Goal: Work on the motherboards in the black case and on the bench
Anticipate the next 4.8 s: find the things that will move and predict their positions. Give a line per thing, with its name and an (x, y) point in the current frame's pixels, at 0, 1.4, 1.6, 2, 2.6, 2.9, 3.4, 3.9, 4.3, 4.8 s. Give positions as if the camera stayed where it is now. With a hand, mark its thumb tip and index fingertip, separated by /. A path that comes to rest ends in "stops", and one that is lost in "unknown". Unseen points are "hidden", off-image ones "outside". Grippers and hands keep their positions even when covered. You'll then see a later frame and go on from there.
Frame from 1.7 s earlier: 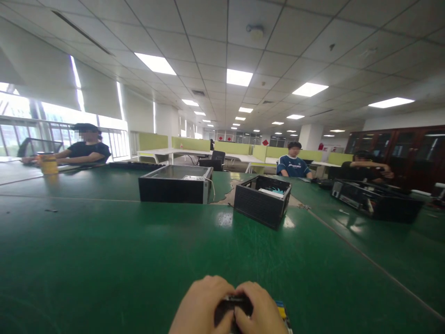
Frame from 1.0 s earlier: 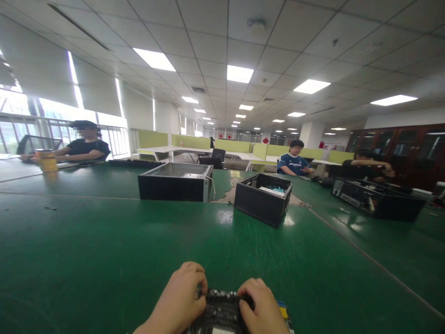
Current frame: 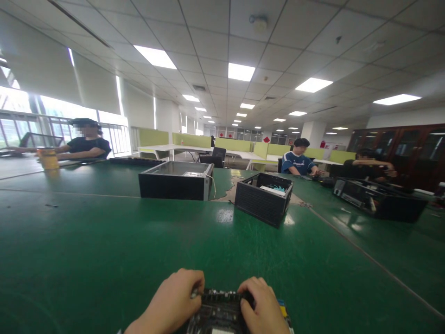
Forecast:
left hand: (192, 300)/(199, 299) (195, 292)/(200, 296) (197, 289)/(200, 292) (194, 294)/(200, 298) (193, 294)/(199, 299) (185, 293)/(196, 294) (197, 295)/(203, 296) (196, 296)/(202, 300) (194, 298)/(201, 299) (225, 298)/(227, 288)
right hand: (248, 302)/(240, 299) (247, 300)/(240, 301) (246, 299)/(239, 301) (247, 301)/(240, 302) (247, 301)/(241, 302) (248, 300)/(242, 302) (250, 300)/(243, 303) (251, 302)/(244, 302) (252, 303)/(243, 303) (245, 293)/(242, 284)

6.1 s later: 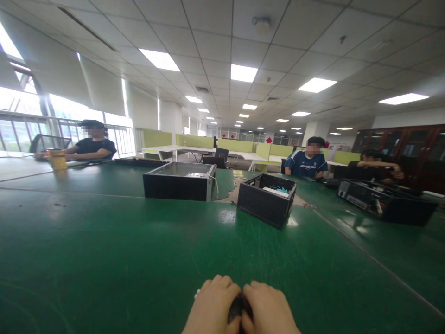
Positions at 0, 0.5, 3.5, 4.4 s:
black motherboard: (237, 317) (238, 317) hidden (91, 239)
black computer case with blue fan: (266, 199) (266, 199) (265, 198) (288, 245)
left hand: (235, 320)/(240, 308) (185, 253)/(182, 253) unknown
right hand: (250, 311)/(245, 306) (253, 292)/(253, 304) (275, 205)/(278, 198) (294, 217)/(300, 235)

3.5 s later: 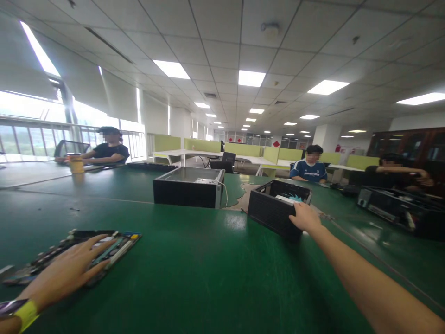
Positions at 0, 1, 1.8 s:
black computer case with blue fan: (280, 208) (348, 288) (263, 300)
right hand: (290, 215)/(293, 207) (325, 239)/(333, 261) (269, 302)/(260, 282)

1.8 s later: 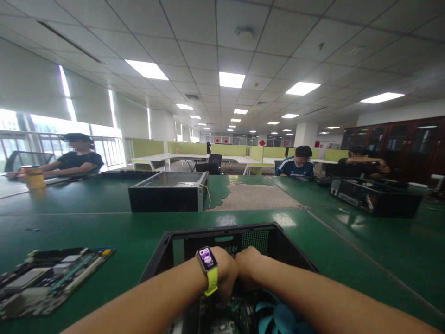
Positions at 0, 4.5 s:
black motherboard: (49, 279) outside
black computer case with blue fan: (233, 292) (265, 201)
right hand: (247, 295)/(239, 278) outside/(244, 315)

